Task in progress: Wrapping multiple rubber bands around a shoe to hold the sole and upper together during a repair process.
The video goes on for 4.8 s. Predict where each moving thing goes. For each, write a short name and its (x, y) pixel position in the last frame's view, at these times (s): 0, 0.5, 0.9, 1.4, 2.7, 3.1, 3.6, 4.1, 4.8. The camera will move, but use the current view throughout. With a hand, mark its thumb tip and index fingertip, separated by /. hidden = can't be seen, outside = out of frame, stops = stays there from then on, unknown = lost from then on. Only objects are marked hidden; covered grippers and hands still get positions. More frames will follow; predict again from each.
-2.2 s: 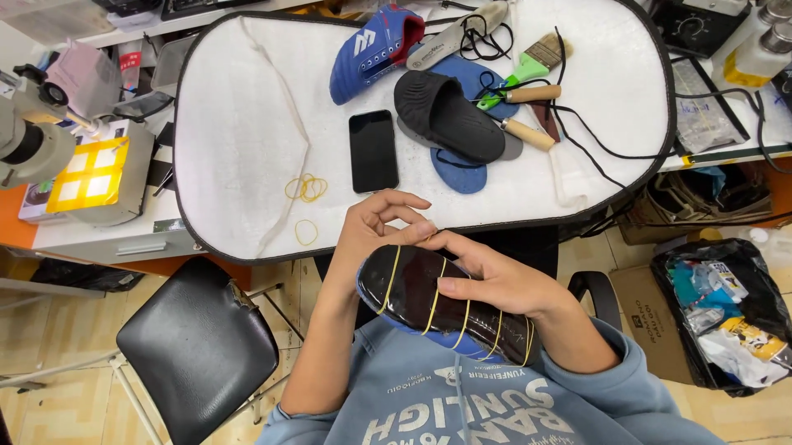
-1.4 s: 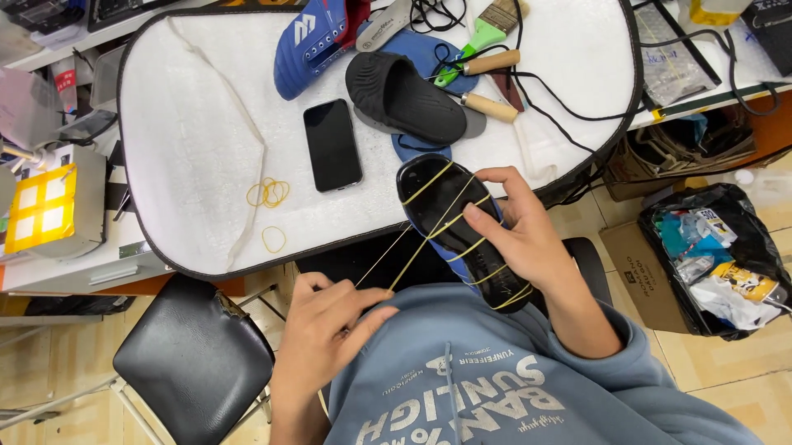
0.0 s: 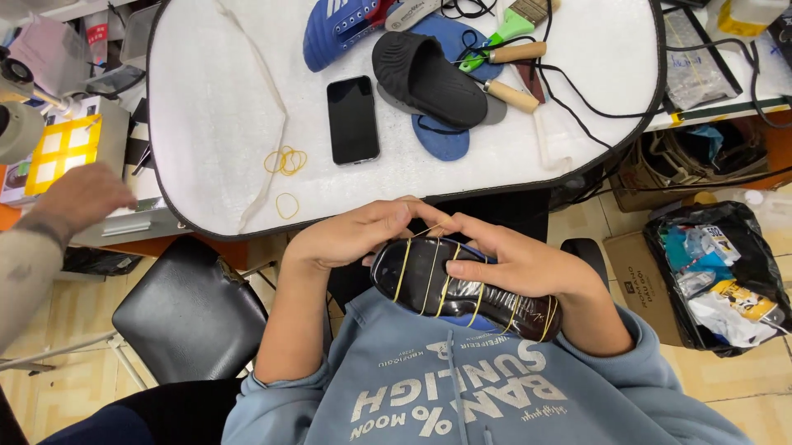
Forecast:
blue shoe with glossy black sole: (465, 289) (491, 219) (489, 220) (491, 223) (443, 232) (483, 212) (503, 221) (487, 260) (496, 294)
yellow rubber band: (433, 262) (451, 216) (456, 213) (450, 211) (436, 208) (462, 186) (459, 206) (468, 242) (454, 273)
left hand: (415, 201)/(453, 224) (420, 272)/(408, 273) (418, 292)/(406, 286) (405, 228)/(396, 234) (440, 215)/(433, 217) (432, 215)/(431, 215) (391, 266)/(393, 275) (401, 190)/(410, 243) (441, 248)/(461, 243)
right hand: (445, 261)/(427, 236) (501, 192)/(501, 160) (501, 188)/(499, 161) (507, 187)/(503, 161) (448, 231)/(451, 195) (485, 201)/(499, 165) (516, 185)/(507, 166) (495, 226)/(476, 205) (466, 256)/(445, 239)

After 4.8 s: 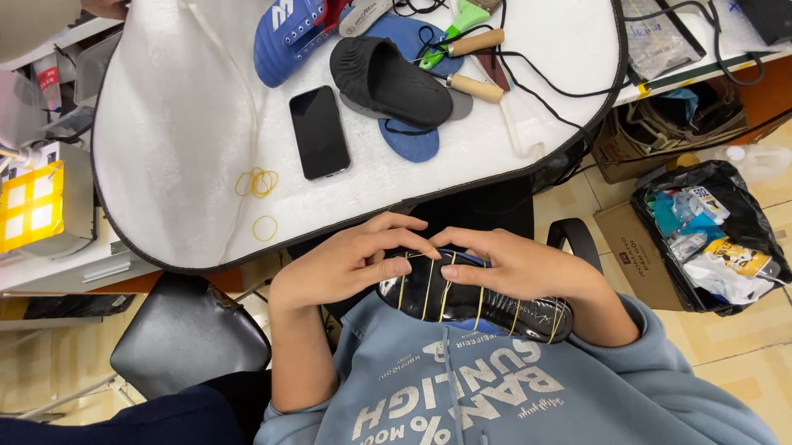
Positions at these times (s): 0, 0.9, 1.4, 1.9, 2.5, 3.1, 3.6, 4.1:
blue shoe with glossy black sole: (475, 299) (454, 237) (432, 238) (447, 232) (441, 222) (448, 224) (449, 226) (431, 212)
yellow rubber band: (429, 284) (435, 206) (416, 213) (433, 198) (431, 199) (434, 200) (425, 194) (429, 207)
left hand: (412, 262)/(434, 252) (410, 229)/(382, 211) (419, 223)/(408, 220) (413, 221)/(414, 214) (415, 210)/(418, 207) (420, 221)/(415, 217) (394, 202)/(393, 205) (422, 213)/(417, 211)
right hand: (442, 263)/(420, 247) (463, 211)/(465, 175) (436, 224)/(444, 191) (447, 216)/(457, 186) (446, 220)/(457, 195) (452, 211)/(464, 189) (454, 212)/(463, 189) (440, 234)/(448, 210)

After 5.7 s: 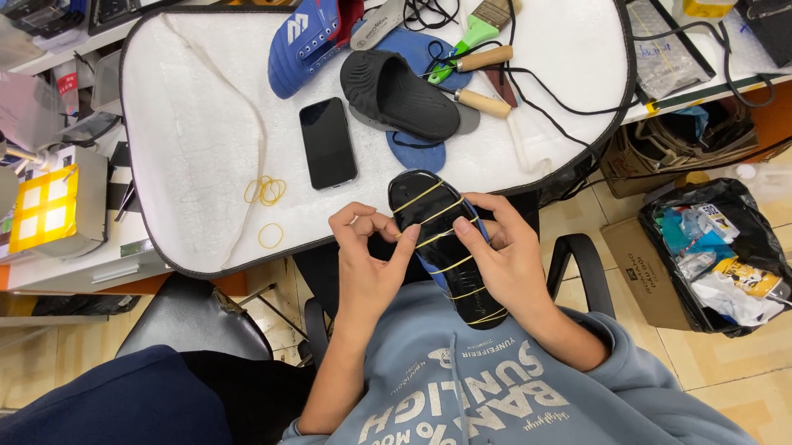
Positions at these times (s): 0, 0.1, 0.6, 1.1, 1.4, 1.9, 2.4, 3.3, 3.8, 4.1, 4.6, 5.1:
blue shoe with glossy black sole: (448, 248) (451, 239) (471, 235) (468, 252) (481, 241) (462, 288) (458, 299) (452, 277) (452, 274) (448, 271) (461, 273) (482, 205)
yellow rubber band: (436, 215) (436, 207) (457, 192) (450, 211) (471, 199) (424, 244) (419, 263) (418, 243) (424, 239) (424, 236) (433, 234) (400, 243)
left hand: (416, 228)/(369, 213) (410, 228)/(359, 198) (544, 360)/(592, 386) unknown
right hand: (460, 216)/(458, 195) (468, 210)/(466, 191) (483, 203)/(485, 182) (477, 215)/(477, 194) (496, 206)/(494, 188) (446, 229)/(421, 228) (439, 240)/(417, 246) (448, 226)/(432, 222) (452, 230)/(442, 217) (451, 230)/(443, 214) (456, 237)/(452, 215) (540, 216)/(468, 183)

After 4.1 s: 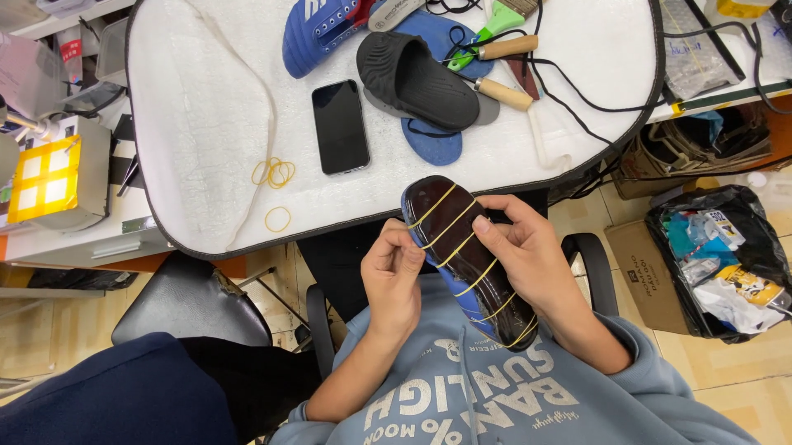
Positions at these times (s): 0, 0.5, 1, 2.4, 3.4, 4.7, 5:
blue shoe with glossy black sole: (470, 263) (482, 266) (517, 196) (488, 274) (460, 260) (484, 278) (486, 279)
yellow rubber band: (448, 226) (455, 224) (430, 231) hidden hidden hidden hidden
yellow rubber band: (277, 219) (277, 219) (277, 219) (429, 215) (433, 214) (459, 232) (459, 236)
left hand: (421, 241)/(418, 257) (434, 242)/(421, 206) (449, 252)/(434, 219) (422, 209)/(400, 193) (400, 227)/(405, 185) (441, 254)/(431, 245) (445, 263)/(436, 253)
right hand: (476, 221)/(467, 204) (480, 229)/(475, 206) (585, 210)/(508, 172) (547, 253)/(441, 230) (469, 307)/(461, 202) (487, 240)/(463, 251) (489, 245)/(466, 248)

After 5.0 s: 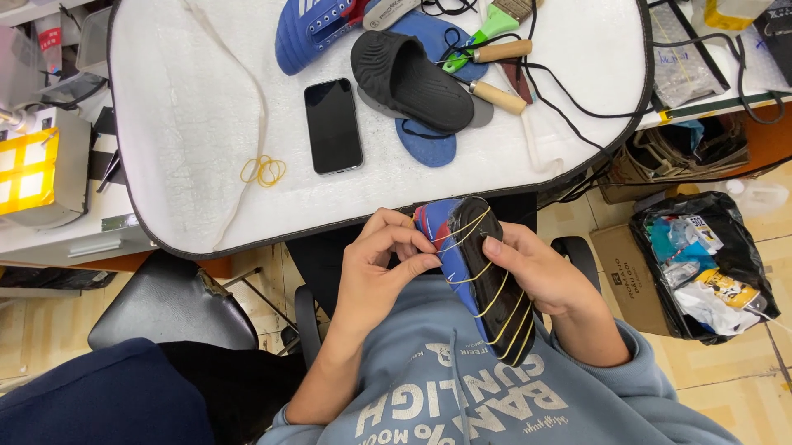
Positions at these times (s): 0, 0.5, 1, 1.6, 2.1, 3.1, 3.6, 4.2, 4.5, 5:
blue shoe with glossy black sole: (480, 276) (479, 273) (478, 278) (474, 265) (463, 269) (479, 277) (462, 271) (461, 270) (464, 278) (467, 257)
yellow rubber band: (455, 231) (450, 228) (452, 224) (446, 234) (438, 237) (446, 246) (429, 248) (426, 252) (426, 263) (441, 251)
left hand: (441, 258)/(432, 248) (422, 226)/(421, 234) (419, 227)/(415, 232) (425, 236)/(418, 221) (416, 238)/(415, 237) (424, 250)/(420, 257) (411, 261)/(409, 258) (410, 265)/(404, 258) (414, 281)/(410, 271) (422, 264)/(415, 261)
right hand: (484, 242)/(461, 245) (480, 237)/(458, 243) (463, 253)/(448, 240) (468, 253)/(454, 218) (455, 256)/(445, 218) (461, 262)/(453, 221) (446, 270)/(445, 224) (442, 268)/(443, 222) (448, 280)/(443, 237) (444, 275)/(455, 227)

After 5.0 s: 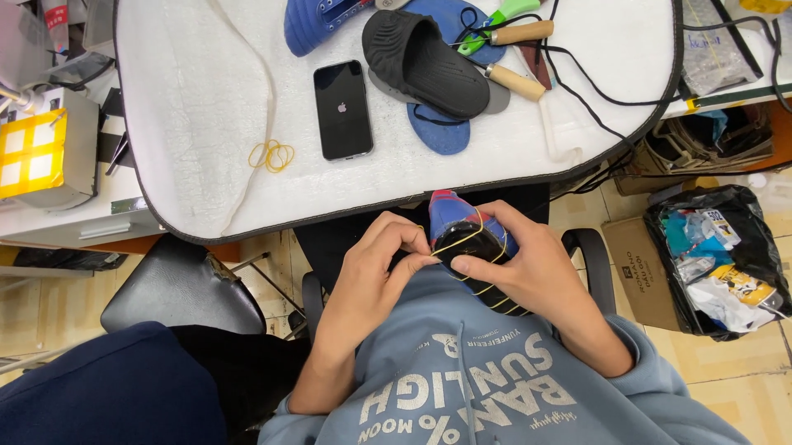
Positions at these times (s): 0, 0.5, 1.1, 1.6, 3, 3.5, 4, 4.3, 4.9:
blue shoe with glossy black sole: (478, 250) (482, 248) (482, 260) (486, 250) hidden hidden (533, 137) (495, 92) (657, 164)
yellow rubber band: (453, 244) (469, 247) (473, 261) (463, 250) (436, 128) (429, 113) (423, 97) (470, 109) (532, 188)
left hand: (432, 257)/(426, 253) (454, 263)/(446, 253) (455, 276)/(451, 271) (442, 260)/(437, 256) (427, 147)/(438, 123) (416, 189)/(451, 183) (400, 127)/(417, 105) (440, 136)/(441, 117) (474, 233)/(453, 243)
right hand: (454, 268)/(466, 219) (465, 266)/(480, 228) (467, 283)/(476, 243) (479, 277)/(470, 224) unknown

